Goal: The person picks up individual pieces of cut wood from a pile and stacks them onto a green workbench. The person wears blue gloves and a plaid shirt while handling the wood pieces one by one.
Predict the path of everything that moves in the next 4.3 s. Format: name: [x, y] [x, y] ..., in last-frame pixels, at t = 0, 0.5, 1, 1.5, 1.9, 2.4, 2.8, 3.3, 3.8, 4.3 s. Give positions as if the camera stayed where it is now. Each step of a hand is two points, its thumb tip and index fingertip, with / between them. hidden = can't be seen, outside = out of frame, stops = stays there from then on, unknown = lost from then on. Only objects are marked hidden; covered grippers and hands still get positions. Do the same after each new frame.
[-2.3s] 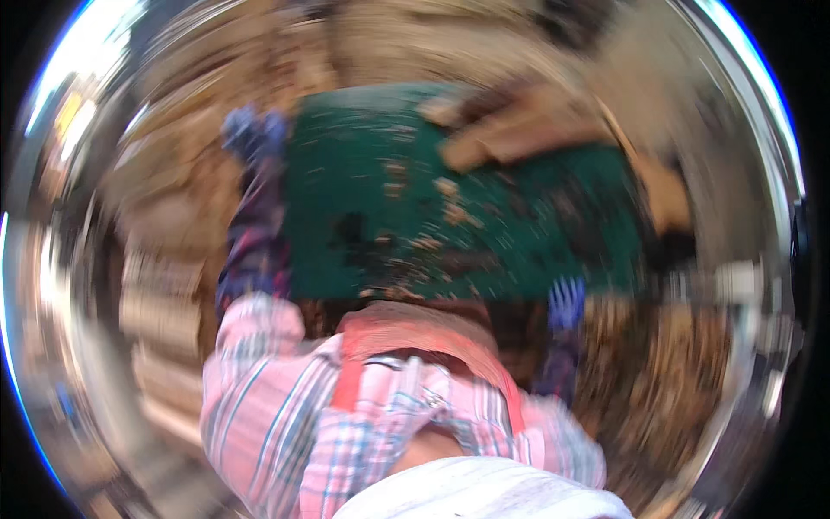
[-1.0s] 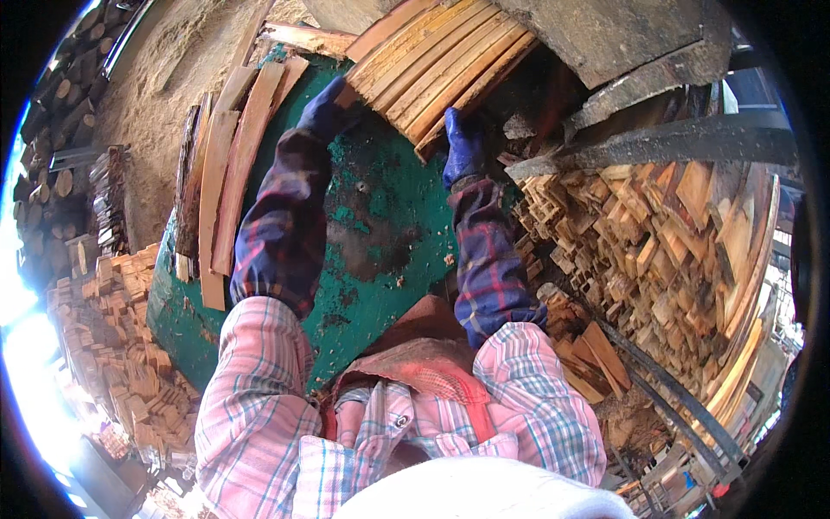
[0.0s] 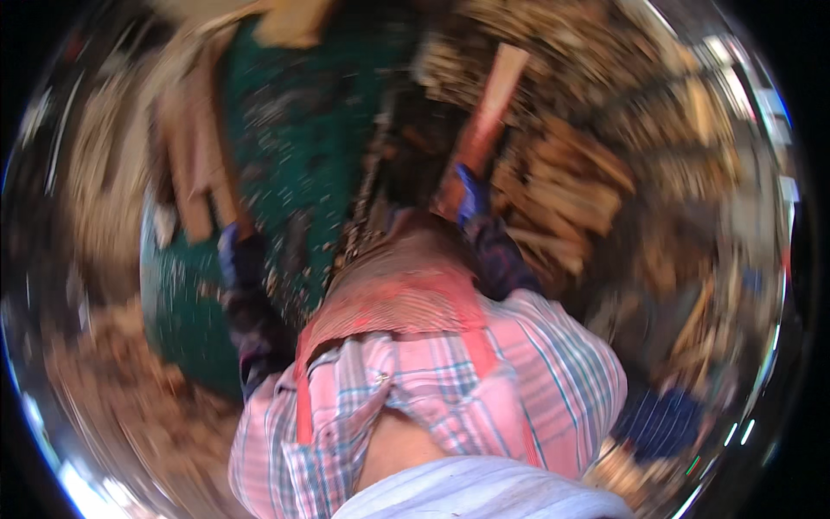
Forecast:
bundle of sawn boards: [293, 21] [293, 21] [307, 46] [296, 116] [150, 369] hidden hidden hidden hidden hidden
dark bark-covered slab: [211, 136] [177, 141] stops
short pale wood slab: hidden hidden hidden hidden hidden hidden hidden hidden [343, 54] [215, 109]
left hand: [221, 227]/[233, 218] [232, 99]/[219, 101] [252, 60]/[259, 67] [260, 127]/[241, 135] [222, 458]/[212, 482] [189, 458]/[182, 471] [224, 161]/[216, 153] [324, 81]/[322, 81] [339, 64]/[316, 49] [218, 113]/[204, 101]
right hand: [463, 188]/[455, 188] [529, 112]/[517, 114] [321, 14]/[323, 27] [282, 92]/[273, 128] [159, 406]/[150, 406] [223, 420]/[222, 421] [308, 72]/[304, 82] outside [326, 101]/[321, 106] [359, 48]/[355, 51]

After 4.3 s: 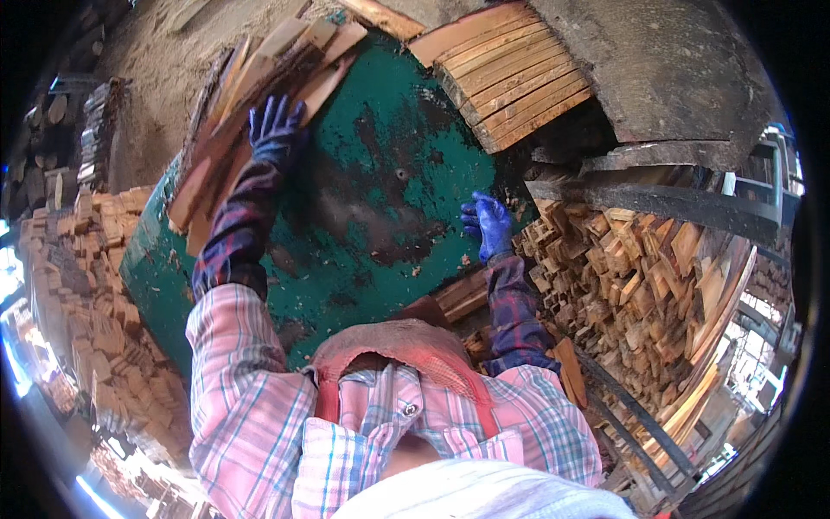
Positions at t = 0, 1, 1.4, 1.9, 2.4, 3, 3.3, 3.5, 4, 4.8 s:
bundle of sawn boards: [512, 80] [512, 80] [512, 80] [512, 80] [512, 80] [512, 80] [438, 142] [414, 217] [205, 302] hidden
short pale wood slab: [311, 101] [274, 96] [274, 96] [274, 96] [274, 96] hidden hidden hidden hidden hidden
pale plank with bark tip: [542, 121] [452, 211] [453, 294] [383, 332] hidden hidden hidden hidden hidden hidden
plank with dark red bark: [477, 42] [355, 136] [273, 257] [270, 353] [445, 337] hidden hidden hidden hidden hidden
long pale bark-edged slab: [460, 29] [460, 29] hidden hidden hidden [314, 88] [299, 93] stops
left hand: [304, 132]/[300, 104] [286, 206]/[290, 187] [273, 302]/[270, 282] [272, 344]/[277, 329] [368, 354]/[376, 323] [256, 214]/[245, 164] [335, 171]/[326, 167] [335, 270]/[340, 240] [198, 393]/[168, 354] [133, 423]/[126, 430]
right hand: [478, 201]/[473, 194] [404, 235]/[405, 232] [435, 324]/[433, 323] [404, 325]/[409, 318] [511, 328]/[512, 312] [438, 199]/[441, 178] [439, 184]/[437, 173] [447, 231]/[433, 208] [205, 310]/[197, 293] [186, 409]/[189, 401]

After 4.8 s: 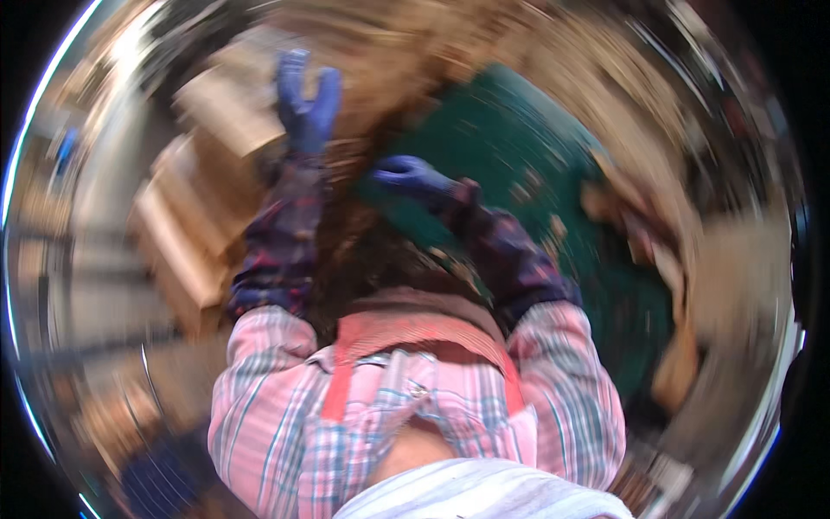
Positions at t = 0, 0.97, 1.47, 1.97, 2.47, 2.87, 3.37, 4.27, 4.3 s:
bundle of sawn boards: [677, 370] [677, 370] [677, 370] [677, 370] [649, 321] [661, 333] [612, 302] hidden hidden
orange bark-edged slab: hidden [621, 347] [598, 363] [637, 497] hidden hidden hidden hidden hidden
left hand: [325, 78]/[302, 62] [616, 336]/[614, 325] [589, 364]/[575, 368] [624, 277]/[620, 281] [628, 247]/[625, 245] [619, 320]/[617, 305] [586, 297]/[568, 271] [154, 239]/[153, 234] [147, 241]/[150, 233]
right hand: [378, 173]/[376, 173] [600, 336]/[596, 335] [602, 364]/[597, 362] [637, 509]/[641, 510] [630, 341]/[622, 340] [628, 351]/[622, 341] [597, 316]/[582, 296] [292, 258]/[283, 241] [308, 249]/[293, 230]

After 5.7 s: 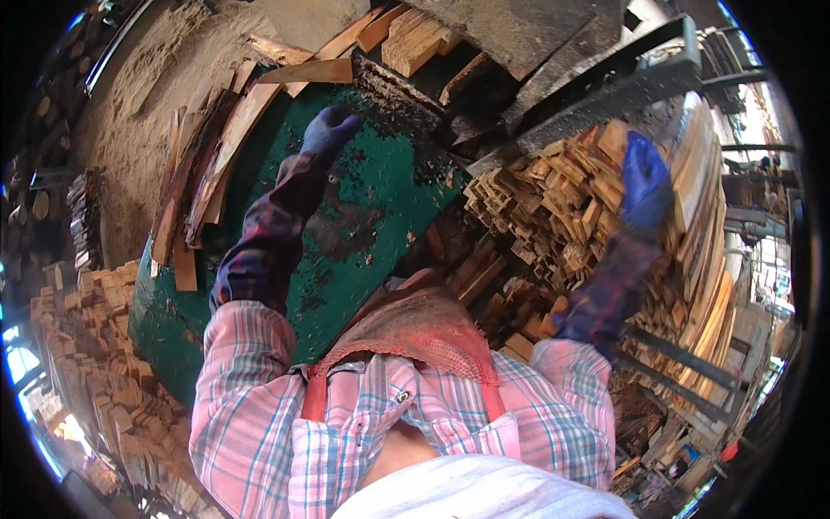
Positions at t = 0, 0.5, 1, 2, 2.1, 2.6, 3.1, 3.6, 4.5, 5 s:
narrow wood strip: [463, 78] [462, 83] [480, 90] hidden hidden hidden hidden hidden hidden hidden
long orange plank: hidden hidden hidden hidden [368, 32] [378, 23] [378, 33] [384, 38] [270, 109] [243, 145]
left hand: [359, 124]/[346, 110] [305, 81]/[307, 60] [401, 109]/[403, 101] [377, 170]/[373, 135] [347, 133]/[341, 118] [389, 23]/[361, 9] [401, 13]/[413, 0] [397, 25]/[402, 17] [231, 164]/[225, 159] [263, 168]/[243, 142]
right hand: [623, 140]/[632, 133] [441, 80]/[476, 85] [437, 124]/[463, 121] [703, 148]/[728, 146] [606, 120]/[630, 108] [396, 193]/[413, 165] [396, 197]/[413, 169] [397, 194]/[414, 169] [400, 190]/[414, 167] [403, 190]/[415, 166]

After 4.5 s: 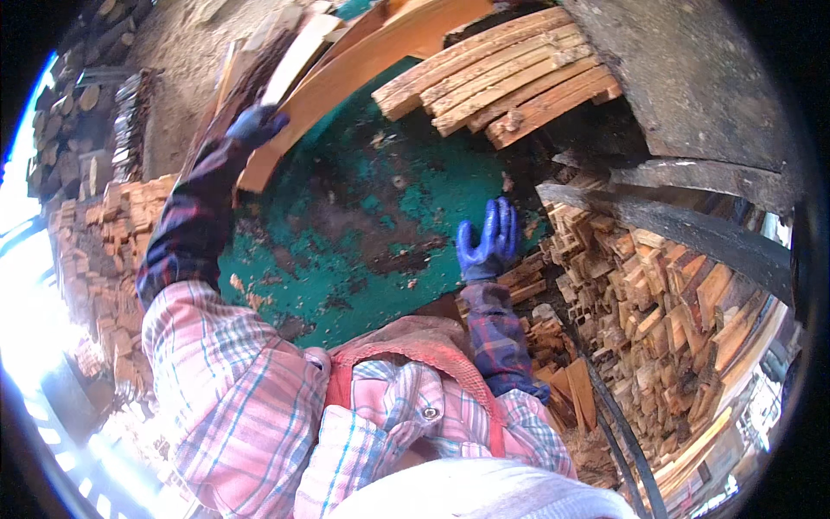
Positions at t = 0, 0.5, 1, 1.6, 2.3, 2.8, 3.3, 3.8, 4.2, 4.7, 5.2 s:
long orange plank: [340, 75] [292, 125] [270, 110] [239, 103] hidden hidden hidden hidden hidden hidden hidden
bunch of bark-edged offcuts: [240, 91] [240, 91] [225, 106] [245, 114] stops
bundle of rough sawn boards: [503, 78] [503, 78] [503, 78] [503, 78] [503, 78] [503, 78] [510, 96] [506, 92] [517, 99] [481, 235] [209, 366]
left hand: [282, 122]/[278, 112] [317, 140]/[300, 104] [229, 139]/[214, 123] [249, 117]/[245, 103] [219, 69]/[215, 61] [401, 88]/[389, 73] [415, 105]/[380, 81] [402, 104]/[377, 81] [400, 74]/[406, 81] [441, 261]/[421, 213] [231, 394]/[205, 366]
right hand: [470, 221]/[494, 202] [473, 220]/[495, 200] [467, 222]/[492, 200] [471, 223]/[491, 203] [473, 222]/[494, 201] [503, 168]/[518, 164] [488, 121]/[510, 126] [447, 129]/[457, 128] [484, 133]/[500, 131] [545, 249]/[517, 223] [279, 307]/[267, 285]

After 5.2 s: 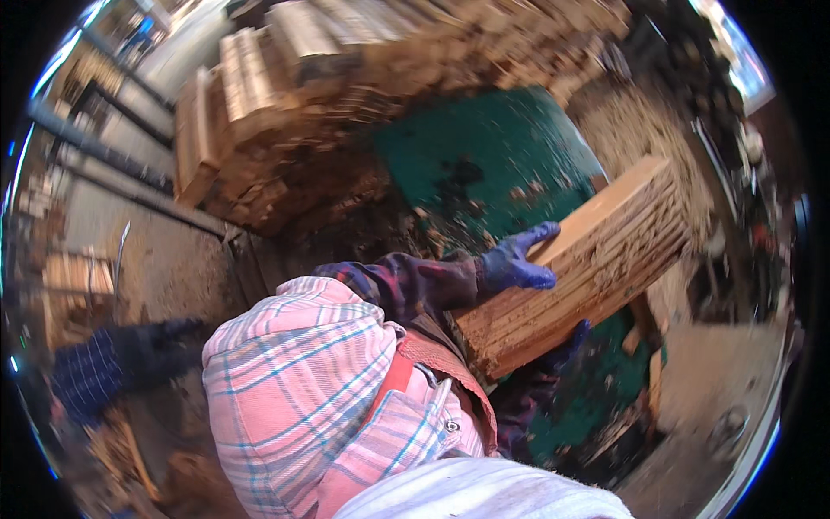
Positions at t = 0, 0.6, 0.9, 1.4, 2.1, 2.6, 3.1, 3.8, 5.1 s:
bundle of rough sawn boards: [577, 266] [158, 105] [174, 121] hidden hidden hidden hidden hidden hidden
short rough wood scrap: hidden hidden hidden hidden hidden hidden hidden [608, 454] [600, 362]
left hand: [557, 290]/[559, 238] [113, 120]/[113, 108] [124, 139]/[124, 125] [508, 205]/[522, 204] [499, 344]/[524, 320] [559, 324]/[584, 311] [565, 323]/[587, 309] [568, 323]/[589, 312] [564, 319]/[580, 306]
right hand: [581, 335]/[578, 310] [183, 44]/[184, 52] [196, 153]/[195, 146] [509, 250]/[506, 243] [519, 409]/[519, 402] [587, 472]/[579, 487] [571, 503]/[558, 496] [593, 433]/[590, 444] [647, 430]/[656, 433]

